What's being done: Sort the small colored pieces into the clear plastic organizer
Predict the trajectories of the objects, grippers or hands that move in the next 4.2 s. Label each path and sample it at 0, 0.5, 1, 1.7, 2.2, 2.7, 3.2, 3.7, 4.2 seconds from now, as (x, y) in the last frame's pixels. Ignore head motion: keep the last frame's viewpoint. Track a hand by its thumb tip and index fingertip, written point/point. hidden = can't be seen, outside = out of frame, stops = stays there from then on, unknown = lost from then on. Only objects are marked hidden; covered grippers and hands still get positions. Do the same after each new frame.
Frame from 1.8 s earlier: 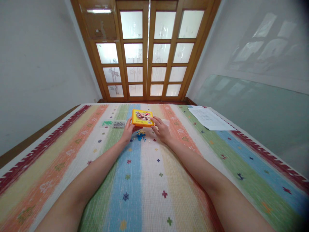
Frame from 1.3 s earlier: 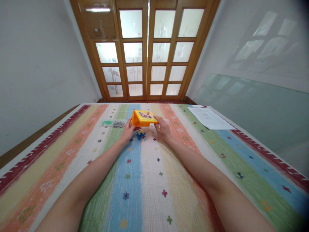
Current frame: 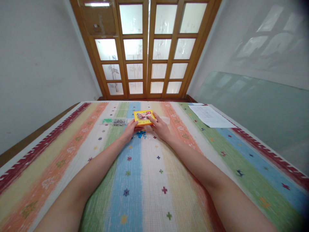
small clear plastic box for pale and yellow pieces: (128, 121) (131, 122) (133, 122) (141, 127) (144, 128) (144, 125) (145, 125) (145, 125) (143, 123)
left hand: (138, 121)/(141, 119) (130, 126)/(130, 119) (132, 126)/(132, 119) (145, 128)/(143, 121) (146, 131)/(143, 123) (141, 130)/(142, 119) (137, 128)/(144, 119) (135, 128)/(143, 120) (140, 127)/(140, 116)
right hand: (152, 125)/(149, 117) (155, 124)/(152, 119) (154, 124)/(153, 124) (148, 129)/(144, 125) (149, 127)/(146, 123) (153, 124)/(150, 118) (153, 126)/(148, 119) (153, 126)/(147, 121) (148, 128)/(146, 121)

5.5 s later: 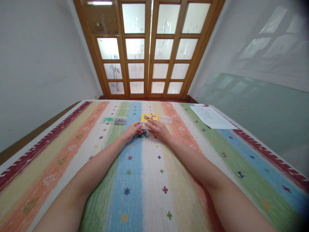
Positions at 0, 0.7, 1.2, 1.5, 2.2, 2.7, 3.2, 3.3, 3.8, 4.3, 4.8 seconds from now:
small clear plastic box for pale and yellow pieces: (144, 126) (144, 123) (132, 120) (134, 119) (132, 120) (132, 120) (132, 120) (132, 120) (132, 120) (132, 120) hidden
clear plastic box for dark brown pieces: (120, 121) (120, 121) (120, 121) (120, 121) (123, 120) (140, 125) (143, 125) (143, 125) (143, 125) (144, 124) (141, 122)
left hand: (144, 125)/(145, 124) (143, 123)/(143, 122) (131, 121)/(128, 120) (130, 122)/(131, 120) (124, 123)/(123, 117) (143, 129)/(142, 119) (146, 129)/(144, 118) (146, 128)/(143, 119) (146, 128)/(143, 119) (142, 127)/(141, 116) (136, 121)/(135, 115)
right hand: (149, 129)/(144, 124) (149, 128)/(144, 122) (151, 127)/(147, 119) (151, 127)/(147, 120) (151, 128)/(147, 122) (149, 130)/(146, 121) (148, 130)/(145, 123) (148, 130)/(146, 124) (149, 127)/(147, 123) (154, 124)/(150, 119) (154, 123)/(152, 119)

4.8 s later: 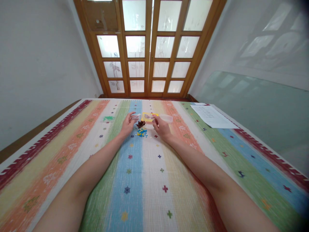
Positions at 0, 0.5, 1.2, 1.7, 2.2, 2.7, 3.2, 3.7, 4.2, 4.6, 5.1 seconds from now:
clear plastic box for dark brown pieces: (142, 121) (140, 120) (139, 119) (140, 118) (142, 120) (142, 118) (142, 121) (142, 121) (133, 116) stops
left hand: (136, 120)/(136, 113) (132, 119)/(135, 116) (132, 121)/(136, 117) (135, 119)/(136, 115) (141, 120)/(139, 113) (140, 121)/(137, 113) (143, 123)/(140, 116) (143, 122)/(142, 119) (132, 117)/(127, 114) (130, 119)/(124, 113) (130, 120)/(129, 114)
right hand: (154, 122)/(152, 117) (152, 123)/(149, 119) (152, 124)/(148, 120) (155, 122)/(151, 118) (149, 127)/(144, 121) (149, 127)/(147, 117) (150, 127)/(144, 123) (150, 126)/(144, 122) (153, 125)/(149, 116) (155, 123)/(152, 117) (162, 121)/(164, 117)

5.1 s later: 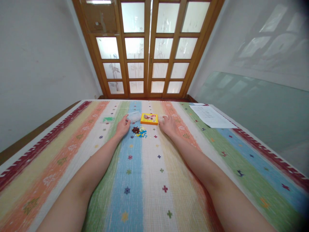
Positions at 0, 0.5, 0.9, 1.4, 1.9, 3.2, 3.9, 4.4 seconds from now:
yellow box with picture label: (149, 119) (149, 119) (149, 119) (149, 119) (149, 119) (131, 116) (117, 117) (111, 117)
clear plastic box for dark brown pieces: (134, 117) (134, 117) (134, 116) (133, 114) (134, 113) (119, 115) (103, 117) (101, 117)
empty clear plastic box: (164, 119) (164, 119) (163, 119) (161, 117) (161, 117) (144, 117) (130, 118) (126, 117)
left hand: (130, 121)/(129, 115) (133, 124)/(131, 116) (133, 124)/(131, 116) (133, 120)/(129, 110) (134, 119)/(133, 110) (120, 121)/(123, 111) (107, 121)/(107, 111) unknown
right hand: (161, 121)/(164, 118) (163, 122)/(163, 119) (160, 123)/(160, 119) (153, 124)/(155, 118) (154, 123)/(155, 118) (144, 120)/(142, 116) (129, 122)/(128, 116) (123, 119)/(124, 113)

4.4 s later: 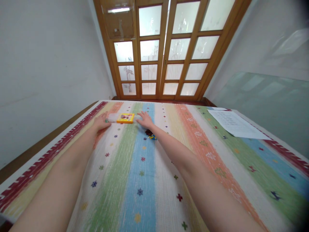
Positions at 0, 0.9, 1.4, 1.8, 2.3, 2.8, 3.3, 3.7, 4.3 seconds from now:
clear plastic box for green pieces: hidden (141, 127) (154, 128) (155, 129) (156, 129) (151, 128) (147, 125) (148, 127) (150, 125)
right hand: (137, 120)/(137, 114) (162, 129)/(159, 125) (159, 133)/(156, 127) (159, 132)/(156, 130) (162, 127)/(160, 125) (163, 128)/(160, 124) (163, 128)/(160, 125) (163, 128)/(160, 126) (161, 130)/(159, 125)

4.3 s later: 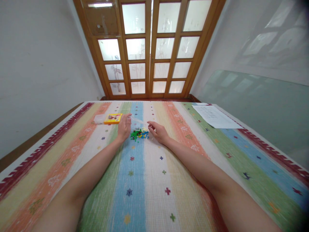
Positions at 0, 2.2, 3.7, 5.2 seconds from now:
clear plastic box for green pieces: (137, 123) (115, 118) stops
left hand: (130, 119)/(132, 115) (114, 117)/(115, 116) (147, 130)/(146, 129) (147, 136)/(149, 133)
right hand: (149, 128)/(147, 123) (148, 130)/(145, 123) (156, 122)/(153, 122) (152, 121)/(149, 124)

